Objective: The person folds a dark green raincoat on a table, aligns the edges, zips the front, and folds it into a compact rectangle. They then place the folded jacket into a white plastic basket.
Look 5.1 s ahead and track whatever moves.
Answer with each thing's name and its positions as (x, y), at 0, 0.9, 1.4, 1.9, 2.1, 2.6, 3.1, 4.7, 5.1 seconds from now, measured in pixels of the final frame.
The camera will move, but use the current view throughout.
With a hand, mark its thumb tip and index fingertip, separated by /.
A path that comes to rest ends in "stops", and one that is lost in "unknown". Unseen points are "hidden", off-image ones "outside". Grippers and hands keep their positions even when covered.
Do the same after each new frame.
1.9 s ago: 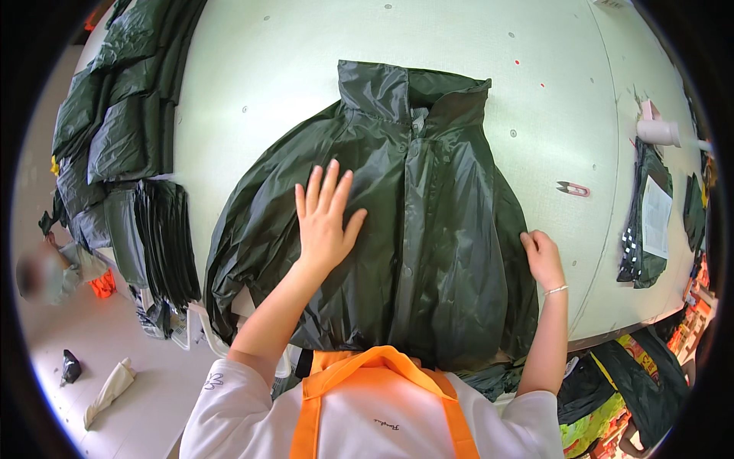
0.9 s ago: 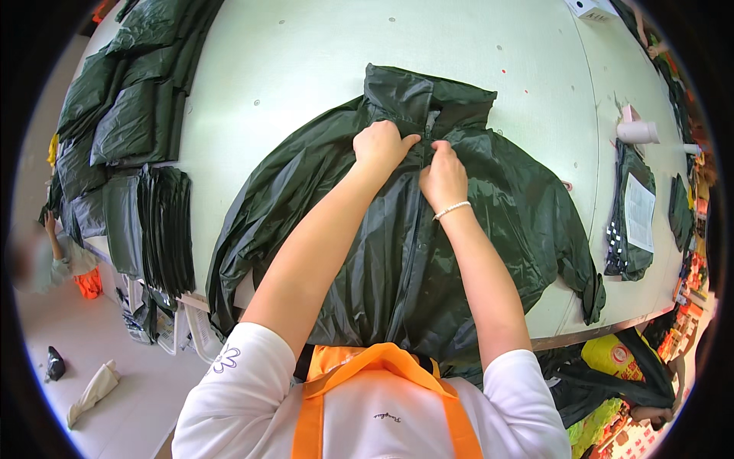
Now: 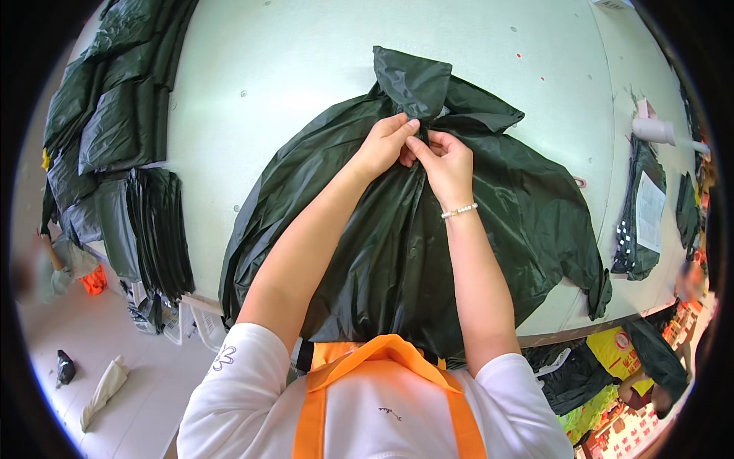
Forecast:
left hand: (414, 120)/(414, 135) (410, 234)/(392, 234) (413, 235)/(402, 254) (372, 253)/(370, 246) (268, 269)/(262, 270) (218, 230)/(211, 218) (265, 286)/(238, 274) (420, 296)/(397, 294) (421, 288)/(409, 300)
right hand: (413, 141)/(419, 135) (427, 257)/(430, 244) (416, 256)/(419, 246) (420, 250)/(419, 249) (538, 290)/(536, 287) (566, 263)/(573, 251) (531, 317)/(534, 316) (451, 311)/(456, 302) (422, 305)/(423, 301)

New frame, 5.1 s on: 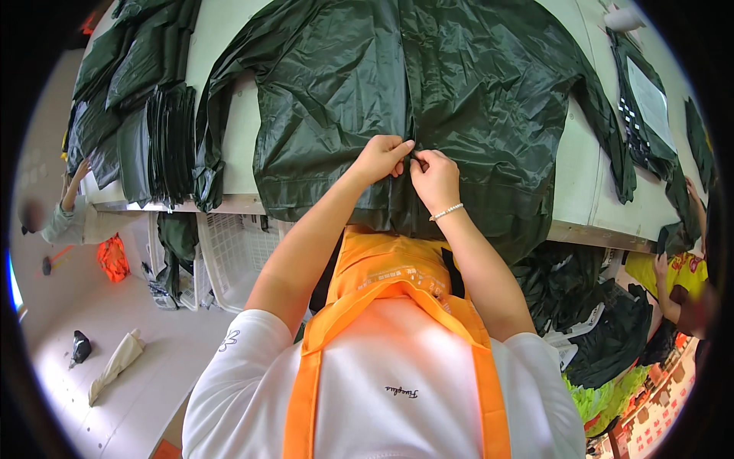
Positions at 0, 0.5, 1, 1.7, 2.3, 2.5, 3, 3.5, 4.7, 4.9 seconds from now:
dark green raincoat: (407, 103) (404, 97) (407, 93) (410, 77) (416, 73) (415, 70) (411, 72) (423, 79) (428, 39) (416, 27)
left hand: (411, 141)/(402, 161) (398, 155)/(390, 147) (384, 140)/(367, 111) (418, 209)/(411, 213) (422, 188)/(417, 188) (425, 187)/(428, 169) (431, 202)/(433, 156) (432, 204)/(440, 169) (411, 206)/(412, 202) (412, 207)/(412, 204)
right hand: (416, 161)/(417, 158) (412, 159)/(417, 155) (498, 108)/(516, 85) (456, 197)/(462, 199) (431, 189)/(427, 182) (434, 182)/(432, 176) (442, 185)/(441, 191) (472, 315)/(473, 309) (527, 13)/(532, 7) (526, 4)/(529, 1)

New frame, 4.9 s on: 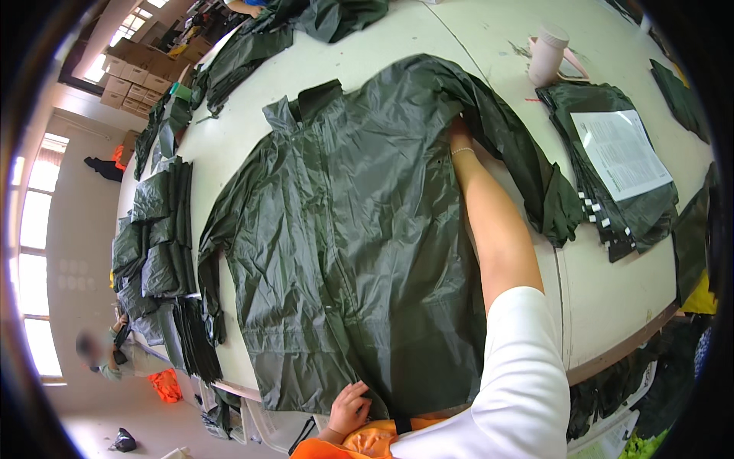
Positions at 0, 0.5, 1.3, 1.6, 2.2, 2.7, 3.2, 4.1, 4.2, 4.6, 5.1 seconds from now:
dark green raincoat: (338, 241) (340, 256) (333, 325) (333, 324) (332, 335) (344, 322) (347, 313) (350, 313) (350, 313) (352, 329) (340, 337)
pink thread snips: hidden hidden (383, 397) (383, 392) (408, 419) (393, 418) (388, 409) (578, 338) (584, 315) (506, 370) (373, 421)
left hand: (368, 404)/(367, 403) (370, 401)/(369, 398) (371, 380)/(371, 376) (371, 379)/(372, 376) (348, 416)/(346, 409) (384, 402)/(384, 397) (381, 396)/(380, 392) (317, 423)/(310, 423) (326, 420)/(326, 420) (369, 404)/(379, 405) (358, 414)/(367, 414)
right hand: (448, 127)/(452, 118) (468, 145)/(468, 142) (378, 401)/(386, 394) (381, 395)/(386, 389) (401, 420)/(409, 414) (391, 421)/(398, 416) (387, 413)/(392, 408) (570, 338)/(581, 330) (579, 318)/(589, 311) (420, 414)/(419, 402) (370, 423)/(366, 413)

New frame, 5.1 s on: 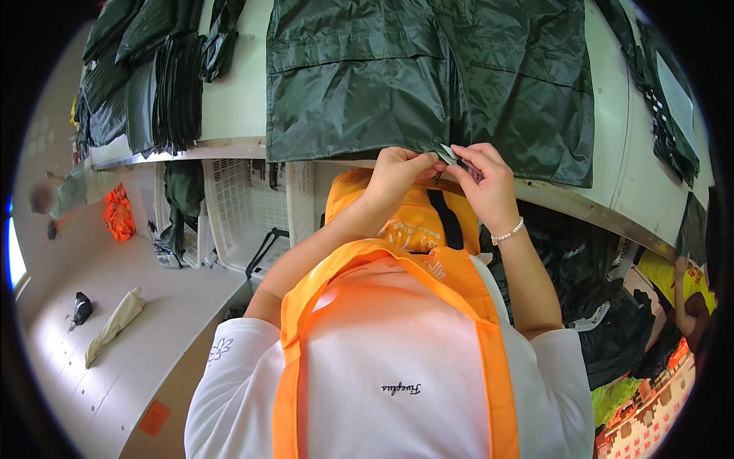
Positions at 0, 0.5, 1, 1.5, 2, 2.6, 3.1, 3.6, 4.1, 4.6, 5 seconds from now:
dark green raincoat: (436, 52) (436, 56) (437, 57) (436, 32) (435, 19) (380, 2) (332, 4) (276, 6) (273, 13) (274, 12) (268, 16)
pink thread snips: (461, 164) (611, 159) (502, 147) (450, 155) (461, 153) (382, 109) (298, 76) (205, 81) (193, 78) (191, 81) (203, 47)
left hand: (432, 156)/(438, 163) (416, 148)/(421, 153) (425, 151)/(425, 152) (435, 154)/(438, 161) (440, 153)/(439, 163) (351, 132)/(353, 127) (210, 74)/(219, 68) (182, 95)/(202, 86) (193, 88)/(200, 84) (184, 81)/(192, 76) (174, 80)/(182, 79)
right hand: (454, 167)/(456, 149) (604, 153)/(610, 150) (488, 142)/(503, 139) (439, 152)/(446, 150) (451, 156)/(441, 153) (419, 130)/(415, 115) (290, 77)/(289, 61) (199, 88)/(191, 78) (194, 81)/(185, 76) (188, 88)/(193, 77) (199, 65)/(207, 50)

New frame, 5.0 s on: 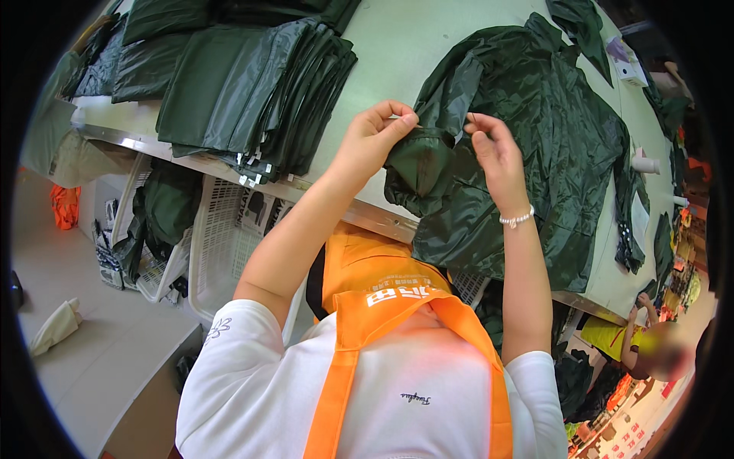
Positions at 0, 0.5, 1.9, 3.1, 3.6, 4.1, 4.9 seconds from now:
dark green raincoat: (533, 155) (541, 158) (545, 158) (544, 161) (544, 162) (543, 166) (543, 173)
pink thread snips: (475, 124) (487, 140) (461, 138) (527, 146) (525, 189) (520, 230) (473, 205)
left hand: (411, 118)/(413, 123) (361, 193)/(356, 185) (441, 113)/(442, 112) (453, 148)/(449, 126) (400, 150)/(404, 142) (419, 167)/(422, 164) (442, 186)/(437, 184)
right hand: (462, 139)/(463, 123) (466, 136)/(466, 146) (456, 141)/(464, 139) (492, 128)/(508, 142) (528, 180)/(535, 184) (490, 218)/(508, 221) (471, 215)/(478, 204)

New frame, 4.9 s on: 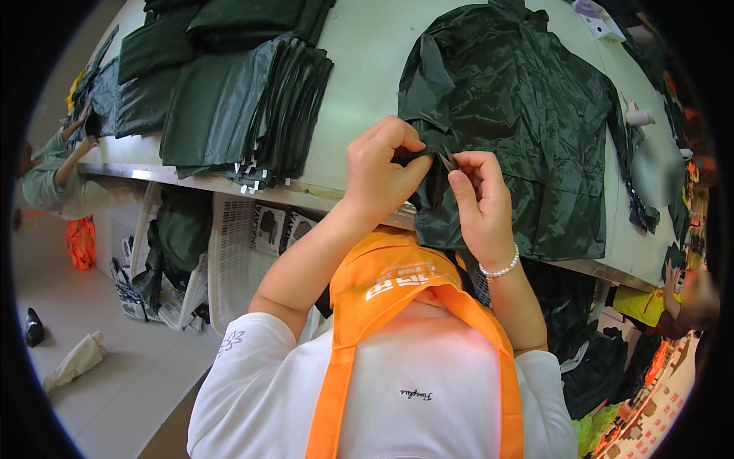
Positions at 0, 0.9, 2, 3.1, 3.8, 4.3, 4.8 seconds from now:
dark green raincoat: (522, 126) (558, 152) (578, 152) (604, 170) stops
pink thread snips: (452, 164) hidden (622, 249) (635, 210) stops
left hand: (419, 153)/(411, 148) (553, 219)/(558, 200) (601, 187)/(601, 182) (625, 206)/(623, 202) stops
right hand: (451, 173)/(457, 163) (560, 232)/(562, 226) (618, 237)/(627, 226) (628, 206)/(629, 203) (637, 203)/(640, 201) (635, 209)/(634, 205) (635, 212)/(636, 207)

